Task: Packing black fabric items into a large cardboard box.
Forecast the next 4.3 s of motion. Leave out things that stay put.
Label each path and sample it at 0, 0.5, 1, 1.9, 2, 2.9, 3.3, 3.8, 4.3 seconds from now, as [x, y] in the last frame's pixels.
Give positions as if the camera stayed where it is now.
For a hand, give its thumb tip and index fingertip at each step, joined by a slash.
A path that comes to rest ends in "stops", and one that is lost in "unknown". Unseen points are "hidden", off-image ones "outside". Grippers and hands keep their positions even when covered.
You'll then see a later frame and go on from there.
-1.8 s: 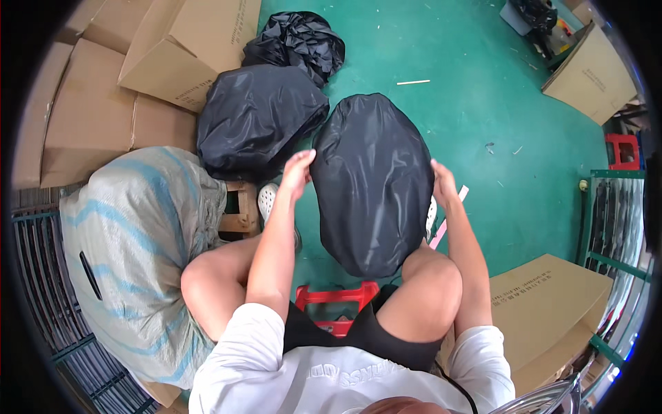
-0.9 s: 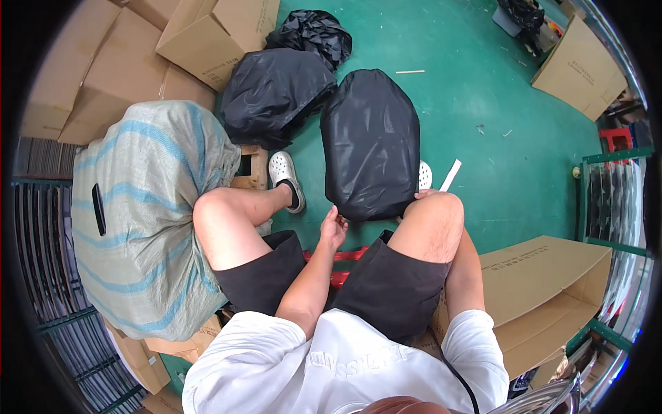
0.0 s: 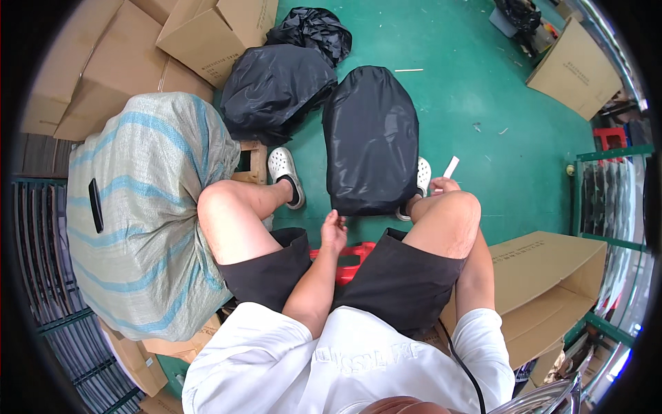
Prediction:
left hand: [334, 209]/[335, 211] [337, 195]/[340, 198] [338, 165]/[342, 173] [339, 164]/[337, 166] [343, 166]/[337, 164] [338, 165]/[337, 169] [339, 169]/[342, 175] stops
right hand: [432, 182]/[430, 182] [425, 152]/[431, 151] [397, 165]/[424, 172] [398, 167]/[424, 173] [400, 166]/[425, 172] [404, 164]/[423, 173] [405, 165]/[424, 173] unknown

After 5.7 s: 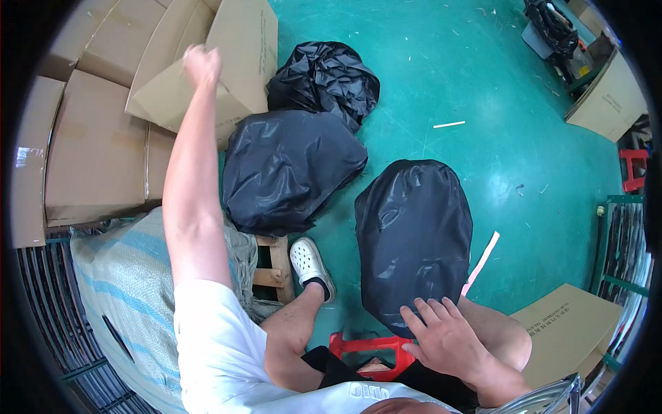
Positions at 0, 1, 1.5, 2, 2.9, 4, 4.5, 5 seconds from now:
large open cardboard box: [207, 67] [212, 78] [212, 78] [217, 66] [248, 44] stops
crumpled bunch of black fabric: [326, 81] [326, 81] [326, 81] [326, 81] [338, 85] [359, 109] [352, 114] [353, 116]
left hand: [221, 51]/[206, 48] [308, 112]/[282, 93] [244, 78]/[195, 105] [229, 55]/[199, 85] [324, 89]/[289, 75] [367, 93]/[345, 73] [339, 133]/[328, 124] [325, 100]/[284, 102]
right hand: [409, 341]/[412, 308] [412, 344]/[413, 309] [413, 328]/[412, 291] [406, 317]/[405, 279] [425, 296]/[425, 257] [435, 299]/[434, 257] [440, 305]/[436, 264] [433, 305]/[428, 261]

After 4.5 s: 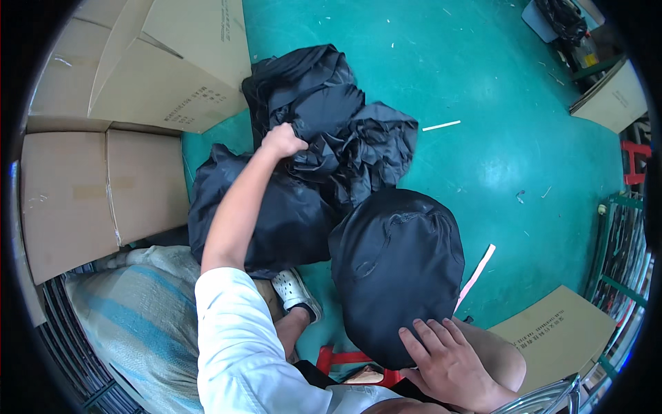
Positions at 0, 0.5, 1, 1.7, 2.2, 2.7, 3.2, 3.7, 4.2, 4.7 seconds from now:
crumpled bunch of black fabric: [321, 119] [323, 120] [326, 117] [335, 120] [322, 121] [298, 169] [283, 137] [272, 131] stops
left hand: [304, 148]/[293, 135] [287, 106]/[243, 112] [281, 127]/[269, 127] [292, 121]/[282, 122] [272, 148]/[269, 138] [234, 225]/[236, 211] [220, 148]/[207, 132] [358, 134]/[361, 92] [165, 65]/[134, 65] [154, 38]/[136, 44]
right hand: [412, 370]/[410, 331] [404, 369]/[400, 328] [399, 373]/[395, 335] [402, 373]/[401, 334] [394, 389]/[394, 354] [406, 398]/[407, 364] [406, 404]/[404, 369] [396, 382]/[392, 348] [406, 380]/[400, 344] [413, 353]/[417, 312]

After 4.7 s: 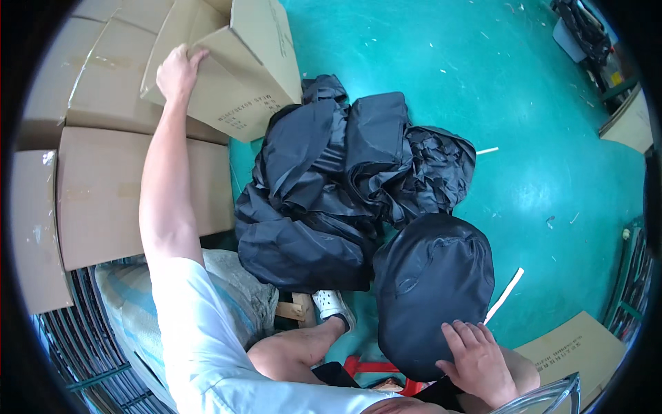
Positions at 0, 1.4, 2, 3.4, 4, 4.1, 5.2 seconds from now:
large open cardboard box: [228, 64] [347, 12] [448, 70] [429, 67] stops
loose black fabric cover: [440, 168] [440, 168] [440, 168] [440, 168] [440, 168] [440, 168] [406, 209]
left hand: [207, 50]/[188, 54] [404, 2]/outside [567, 145]/[585, 130] [243, 232]/[228, 191] [441, 214]/[475, 166] [442, 209]/[478, 164] [356, 193]/[368, 173]
right hand: [440, 364]/[448, 327] [445, 390]/[457, 357] [444, 401]/[451, 374] [430, 403]/[436, 380] [445, 395]/[445, 372] [447, 393]/[447, 370] [439, 403]/[449, 376]

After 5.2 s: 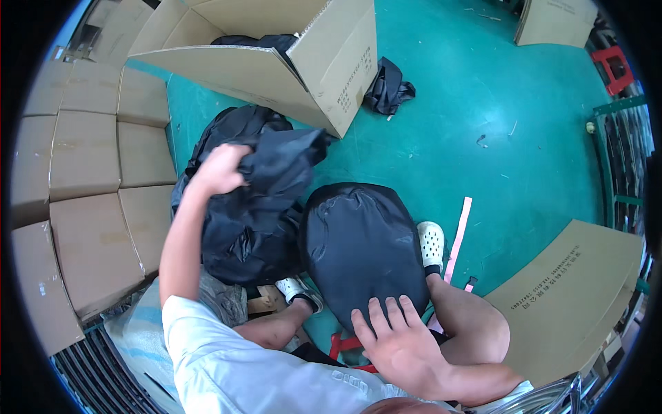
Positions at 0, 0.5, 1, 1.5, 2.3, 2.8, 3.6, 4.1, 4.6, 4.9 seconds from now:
large open cardboard box: [271, 57] [271, 57] [271, 57] [271, 57] [256, 52] [275, 54] [457, 140] [514, 188] [512, 190] [516, 209]
loose black fabric cover: [277, 171] [279, 185] [316, 150] hidden hidden hidden hidden hidden hidden hidden
small crumpled black fabric cover: [389, 88] [389, 88] [395, 84] [352, 142] [312, 106] stops
left hand: [248, 175]/[253, 157] [282, 181]/[279, 169] [390, 124]/[389, 112] [307, 158]/[296, 151] [304, 260]/[293, 246] [318, 268]/[310, 253] [344, 278]/[342, 260] [338, 281]/[336, 260] [327, 281]/[323, 259] [322, 276]/[317, 255]
right hand: [370, 347]/[363, 312] [381, 342]/[373, 314] [395, 329]/[390, 299] [389, 327]/[379, 300] [369, 34]/[343, 20] [409, 61]/[403, 63] [578, 275]/[574, 273] [562, 325]/[567, 312] [522, 343]/[529, 339] [504, 357]/[510, 354]

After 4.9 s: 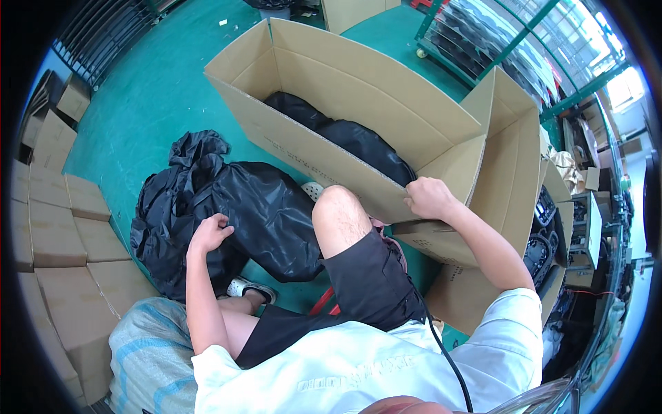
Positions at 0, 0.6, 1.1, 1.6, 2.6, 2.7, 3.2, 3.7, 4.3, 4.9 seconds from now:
oval black fabric-covered item: [270, 219] [270, 219] [269, 219] [269, 221] [260, 219] [262, 217] [239, 210] [201, 286] [279, 325] [293, 208]
left hand: [231, 229]/[225, 221] [257, 227]/[241, 234] [257, 249]/[275, 248] [261, 257]/[274, 255] [254, 259]/[250, 252] [254, 257]/[249, 251] [203, 219]/[210, 207] [147, 349]/[122, 274] [100, 326]/[84, 262] [84, 297]/[72, 248]
right hand: [409, 202]/[417, 199] [298, 205]/[294, 194] [279, 219]/[278, 211] [288, 207]/[288, 199] [269, 210]/[265, 211] [269, 210]/[264, 210] [259, 174]/[266, 176] [263, 155]/[258, 182] [357, 249]/[318, 244] [292, 115]/[226, 112]

